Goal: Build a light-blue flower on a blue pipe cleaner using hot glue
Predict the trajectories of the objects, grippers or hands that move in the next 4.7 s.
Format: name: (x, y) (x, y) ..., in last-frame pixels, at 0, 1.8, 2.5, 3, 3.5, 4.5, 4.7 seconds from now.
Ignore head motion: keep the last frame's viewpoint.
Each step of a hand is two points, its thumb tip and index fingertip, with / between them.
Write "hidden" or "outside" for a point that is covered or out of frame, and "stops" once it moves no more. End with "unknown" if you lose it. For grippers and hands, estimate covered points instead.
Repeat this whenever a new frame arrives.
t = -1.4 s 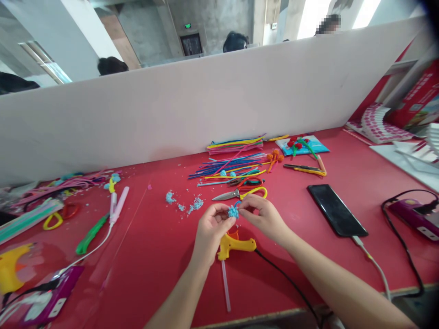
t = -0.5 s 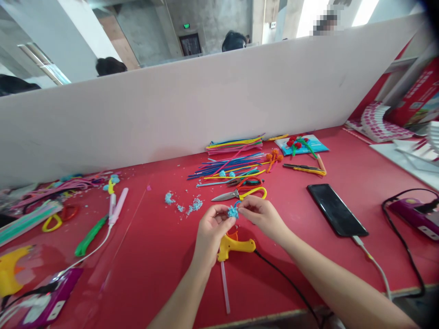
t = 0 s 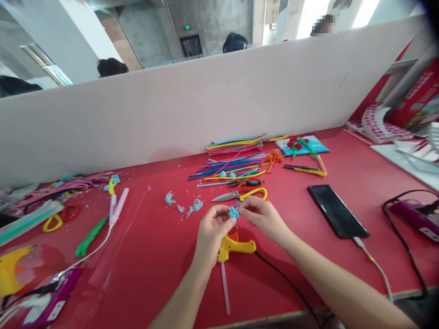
light-blue flower on a blue pipe cleaner stem: (234, 213) (207, 208) (210, 210) (209, 210) (210, 211) (193, 203) (180, 201)
yellow hot glue gun: (233, 246) hidden (242, 217) (243, 217) (242, 216) (236, 224) (222, 250)
left hand: (235, 217)/(229, 211) (201, 208)/(204, 204) (205, 209)/(207, 207) (205, 209)/(207, 207) (205, 210)/(206, 207) (188, 203)/(187, 202) (178, 202)/(176, 204)

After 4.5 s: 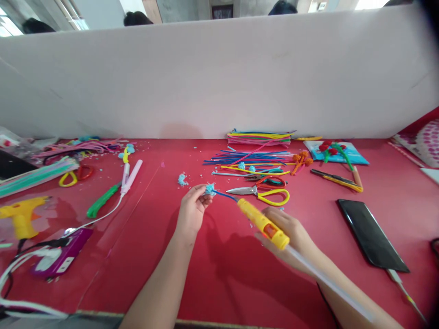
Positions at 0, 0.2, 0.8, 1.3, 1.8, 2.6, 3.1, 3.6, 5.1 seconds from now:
light-blue flower on a blue pipe cleaner stem: (211, 189) (196, 184) (231, 196) (243, 209) (244, 210) (245, 213) (248, 220) stops
yellow hot glue gun: (265, 227) (239, 248) (242, 242) stops
left hand: (206, 189)/(204, 188) (194, 185)/(191, 187) (227, 198)/(226, 192) (242, 210)/(241, 206) (241, 210)/(242, 207) (242, 211)/(242, 208) (246, 215)/(248, 216) stops
right hand: (260, 233)/(263, 232) (253, 260)/(249, 251) (280, 222)/(278, 225) (282, 220)/(273, 219) (276, 225)/(270, 224) (266, 216)/(260, 212) (270, 214)/(264, 209) (255, 222)/(252, 222) (260, 223)/(255, 221)

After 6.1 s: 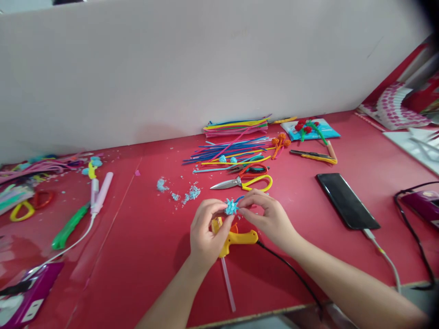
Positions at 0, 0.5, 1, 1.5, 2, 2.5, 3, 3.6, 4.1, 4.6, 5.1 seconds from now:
light-blue flower on a blue pipe cleaner stem: (231, 207) (232, 208) (231, 207) (232, 208) (232, 209) (232, 208) (232, 209) (232, 208) (230, 206) (231, 207) (238, 221)
left hand: (230, 218)/(229, 209) (230, 217)/(231, 210) (230, 217)/(229, 210) (230, 217)/(231, 210) (230, 217)/(231, 211) (230, 217)/(230, 211) (231, 217)/(231, 211) (230, 217)/(231, 211) (228, 213)/(226, 207) (228, 210)/(226, 204) (232, 230)/(236, 215)
right hand: (241, 209)/(240, 211) (241, 210)/(241, 213) (240, 209)/(240, 211) (241, 209)/(242, 212) (239, 209)/(240, 212) (240, 209)/(240, 213) (240, 209)/(240, 213) (240, 208)/(240, 213) (243, 205)/(242, 207) (240, 215)/(238, 215) (235, 223)/(234, 226)

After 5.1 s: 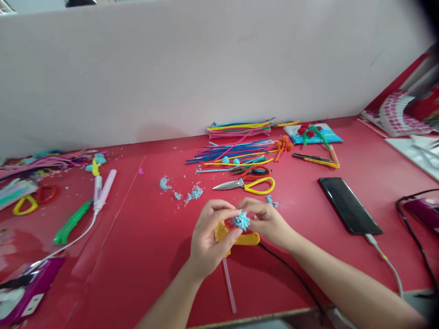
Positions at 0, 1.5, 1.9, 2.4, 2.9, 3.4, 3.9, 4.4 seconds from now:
light-blue flower on a blue pipe cleaner stem: (242, 221) (196, 190) (207, 195) (214, 199) stops
yellow hot glue gun: (232, 239) (229, 247) (263, 196) (247, 208) stops
left hand: (236, 230)/(240, 215) (193, 190)/(192, 186) (203, 194)/(203, 190) (211, 199)/(213, 194) stops
right hand: (239, 223)/(237, 225) (242, 253)/(235, 243) (260, 206)/(252, 210) (241, 218)/(236, 217) (242, 212)/(244, 221) (243, 212)/(244, 220) (242, 212)/(239, 216) (241, 212)/(235, 210)

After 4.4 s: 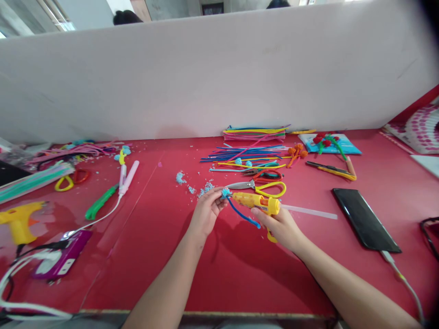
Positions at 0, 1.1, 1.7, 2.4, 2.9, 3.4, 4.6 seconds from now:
light-blue flower on a blue pipe cleaner stem: (226, 194) (229, 197) (231, 198) (235, 200) (243, 207) (247, 212) (247, 207)
yellow hot glue gun: (259, 203) (251, 223) stops
left hand: (223, 192)/(224, 190) (225, 194)/(228, 191) (228, 196)/(230, 192) (231, 197)/(235, 194) (241, 204)/(244, 201) (246, 208)/(249, 206) (243, 206)/(245, 202)
right hand: (253, 209)/(246, 207) (280, 202)/(282, 202) (276, 201)/(277, 194) (261, 207)/(261, 201) (266, 204)/(261, 204) (259, 212)/(257, 216) (263, 209)/(261, 206)

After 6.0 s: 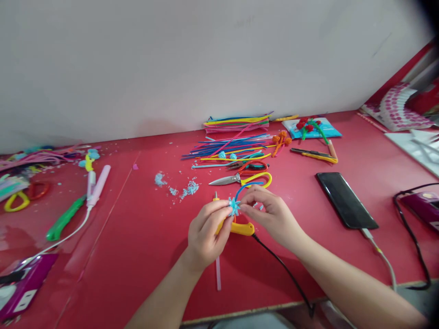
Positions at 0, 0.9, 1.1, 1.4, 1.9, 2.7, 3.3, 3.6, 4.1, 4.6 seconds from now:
light-blue flower on a blue pipe cleaner stem: (234, 207) (234, 207) (234, 205) (232, 205) (233, 206) (228, 203) (206, 189) (190, 185) (207, 189) (208, 190)
yellow hot glue gun: (233, 228) (233, 228) (233, 228) (233, 228) (233, 228) (233, 228) (222, 226) (224, 238) (243, 204) (243, 202)
left hand: (228, 218)/(235, 211) (228, 217)/(235, 210) (227, 216)/(233, 208) (226, 215)/(228, 203) (226, 216)/(228, 207) (222, 201)/(221, 201) (201, 191)/(201, 186) (187, 186)/(185, 183) (203, 192)/(203, 187) (206, 193)/(204, 188)
right hand: (242, 206)/(244, 213) (242, 206)/(243, 212) (241, 205)/(243, 210) (242, 204)/(242, 209) (241, 204)/(242, 209) (244, 206)/(242, 207) (242, 233)/(229, 225) (230, 241)/(231, 239) (237, 210)/(240, 220) (238, 207)/(244, 219)

